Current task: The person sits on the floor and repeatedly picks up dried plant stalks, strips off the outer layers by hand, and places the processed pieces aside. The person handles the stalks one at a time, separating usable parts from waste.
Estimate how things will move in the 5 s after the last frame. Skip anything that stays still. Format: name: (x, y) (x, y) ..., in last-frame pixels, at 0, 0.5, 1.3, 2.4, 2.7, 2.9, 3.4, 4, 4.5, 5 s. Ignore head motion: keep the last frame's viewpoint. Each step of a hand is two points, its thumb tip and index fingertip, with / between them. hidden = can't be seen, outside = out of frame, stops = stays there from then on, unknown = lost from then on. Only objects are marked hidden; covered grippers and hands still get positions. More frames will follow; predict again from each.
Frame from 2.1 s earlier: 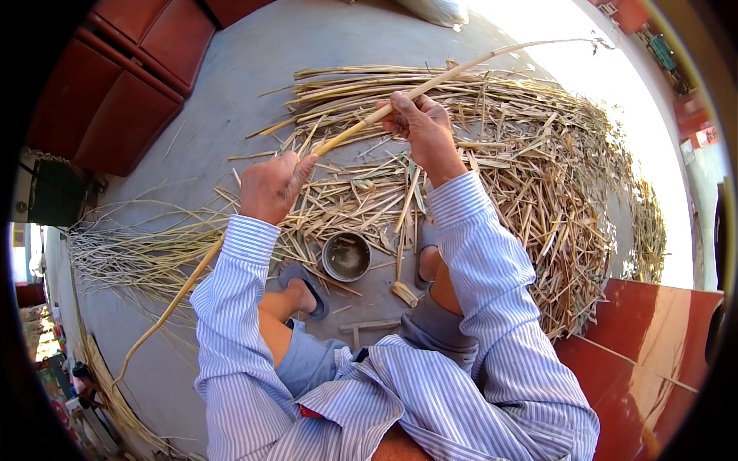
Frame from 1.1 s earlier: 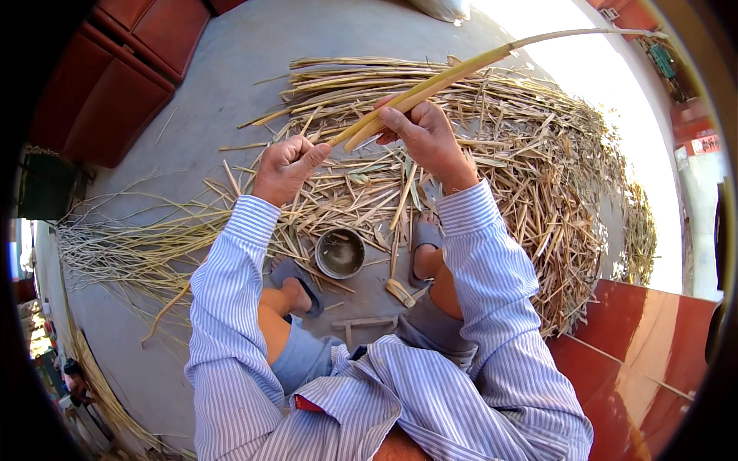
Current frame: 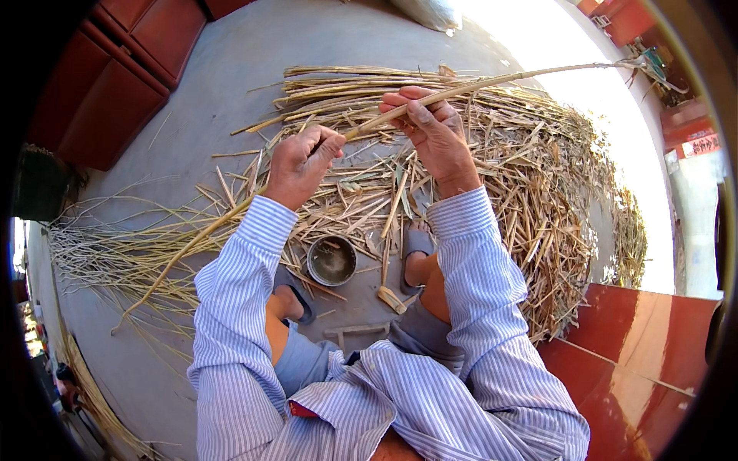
long dried stalk: (352, 134) (339, 159) (340, 128) (325, 156) (329, 144) (329, 147) (317, 151) (319, 156) (324, 149) (325, 157)
left hand: (344, 140)/(337, 145) (308, 181)/(296, 175) (322, 139)/(310, 148) (310, 176)/(296, 169) (319, 153)/(308, 154) (319, 158)/(307, 160) (304, 165)/(290, 161) (311, 165)/(298, 168) (322, 158)/(304, 157) (329, 162)/(317, 159)
right hand: (417, 99)/(404, 88) (503, 95)/(490, 94) (426, 116)/(421, 111) (466, 100)/(459, 105) (489, 97)/(481, 101) (447, 101)/(434, 99) (489, 95)/(477, 101) (498, 101)/(485, 100) (440, 97)/(431, 103) (467, 101)/(457, 106)

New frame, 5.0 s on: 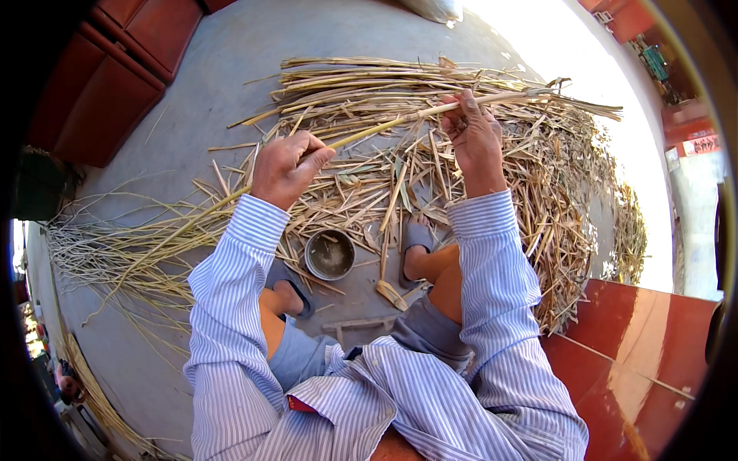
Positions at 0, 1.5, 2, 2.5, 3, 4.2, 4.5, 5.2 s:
long dried stalk: (323, 150) (307, 145) (314, 142) (316, 127) (308, 125) (266, 147) (279, 146) (256, 148)
left hand: (327, 154)/(315, 152) (316, 148)/(300, 147) (324, 148)/(302, 147) (326, 132)/(314, 130) (313, 128)/(301, 129) (265, 151)/(252, 155) (273, 153)/(259, 156) (253, 154)/(239, 159)
right hand: (470, 92)/(459, 97) (455, 94)/(443, 95) (413, 96)/(405, 100) (410, 96)/(406, 99) (461, 90)/(454, 92) (531, 133)/(521, 129) (446, 91)/(433, 87) (522, 123)/(512, 120)

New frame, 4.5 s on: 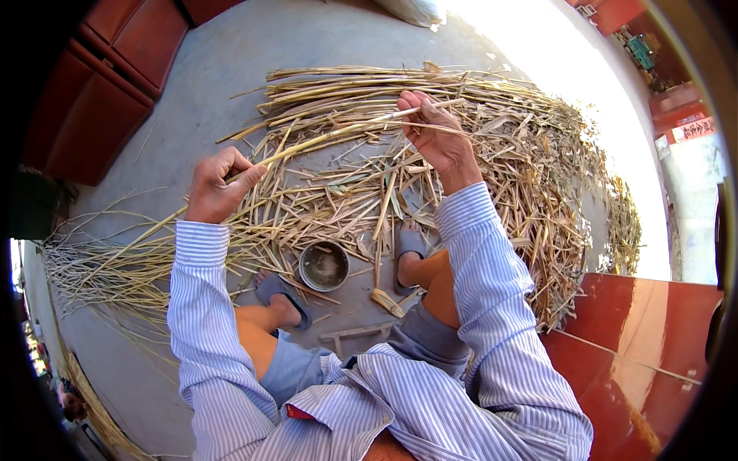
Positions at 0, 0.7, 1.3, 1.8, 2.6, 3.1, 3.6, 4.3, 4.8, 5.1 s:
long dried stalk: (265, 161) (242, 165) (272, 176) (270, 175) (269, 192) (269, 197) (194, 232) hidden hidden hidden
bunch of dried leaf husks: hidden hidden hidden hidden hidden hidden hidden (360, 188) (501, 207) (515, 204)
left hand: (259, 169)/(246, 173) (240, 172)/(226, 177) (276, 176)/(262, 183) (275, 178)/(259, 179) (283, 155)/(280, 163) (280, 190)/(273, 189) (230, 198)/(230, 199) (245, 243)/(240, 221) (270, 244)/(268, 221) (280, 246)/(279, 222)
right hand: (429, 98)/(416, 94) (507, 124)/(497, 122) (357, 110)/(356, 127) (421, 111)/(413, 122) (347, 117)/(343, 116) (342, 124)/(339, 128) (291, 191)/(286, 198) (325, 199)/(323, 188) (484, 229)/(487, 222) (500, 224)/(503, 221)

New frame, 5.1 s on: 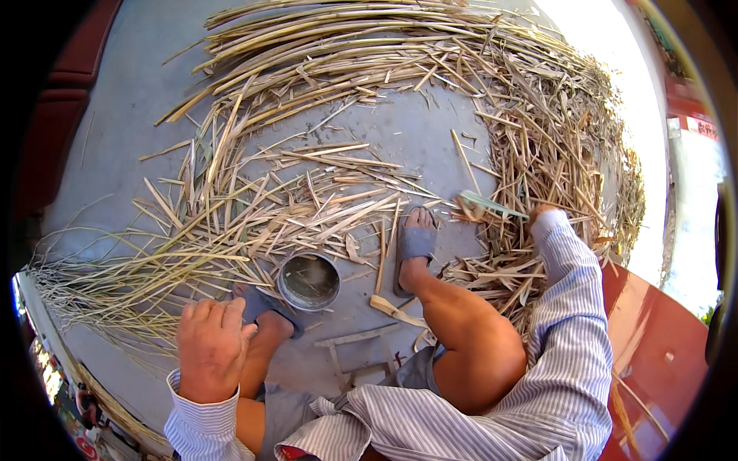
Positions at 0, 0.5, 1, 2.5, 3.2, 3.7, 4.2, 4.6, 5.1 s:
long dried stalk: hidden (364, 85) (379, 95) (419, 198) (321, 157) (306, 163) (271, 217) (214, 266) (217, 296)
left hand: (248, 332)/(238, 302) (237, 325)/(225, 292) (226, 319)/(214, 285) (219, 274)/(199, 262) (64, 280)/(60, 252) (200, 270)/(169, 274) (243, 287)/(207, 290) (218, 326)/(185, 316) (244, 348)/(199, 328)
right hand: (528, 224)/(530, 218) (382, 81)/(381, 62) (393, 86)/(391, 76) (575, 210)/(583, 190) (398, 146)/(380, 145) (457, 109)/(434, 111) (419, 138)/(399, 139) (388, 170)/(363, 172) (361, 178)/(328, 183)

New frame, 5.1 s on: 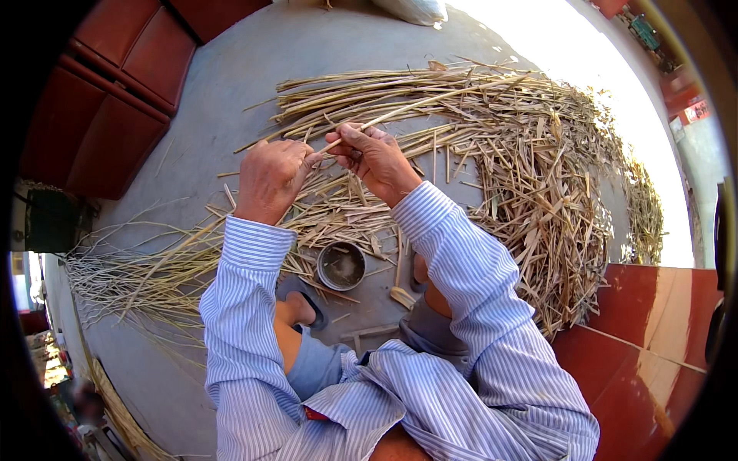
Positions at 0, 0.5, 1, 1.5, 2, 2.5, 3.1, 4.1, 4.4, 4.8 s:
long dried stalk: (300, 163) (293, 174) (230, 191) (266, 202) (233, 235) (256, 222) (239, 238) (260, 219) (261, 218) (249, 228)
left hand: (311, 159)/(295, 155) (325, 164)/(312, 158) (236, 195)/(228, 197) (292, 182)/(280, 184) (251, 229)/(240, 228) (281, 202)/(267, 205) (260, 222)/(251, 221) (286, 205)/(278, 202) (287, 205)/(279, 202) (271, 219)/(262, 216)
right hand: (357, 118)/(348, 124) (350, 120)/(337, 123) (410, 91)/(399, 98) (314, 141)/(311, 148) (377, 94)/(374, 106) (324, 127)/(319, 135) (349, 115)/(347, 127) (387, 99)/(383, 107) (378, 108)/(378, 112) (520, 111)/(515, 113)

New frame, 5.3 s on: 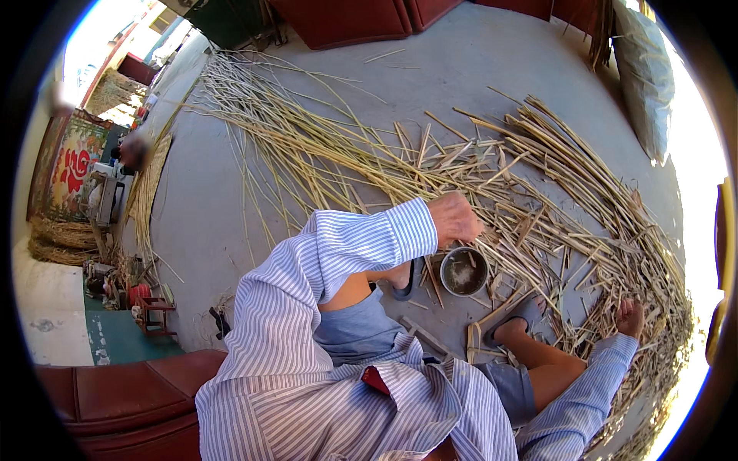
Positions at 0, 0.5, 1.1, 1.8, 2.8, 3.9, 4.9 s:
long dried stalk: (409, 190) (325, 136) hidden hidden hidden hidden hidden
long dried stalk: hidden hidden (566, 234) (568, 236) (624, 218) (628, 223) (613, 207)
left hand: (459, 226)/(460, 224) (344, 146)/(343, 145) (463, 271)/(464, 261) (458, 289)/(461, 287) (540, 132)/(538, 127) (567, 172)/(564, 162) (595, 127)/(584, 121)
right hand: (640, 300)/(632, 299) (633, 260)/(627, 263) (594, 256)/(595, 266) (560, 215)/(557, 217) (615, 197)/(610, 202) (607, 197)/(600, 190) (626, 212)/(620, 208)

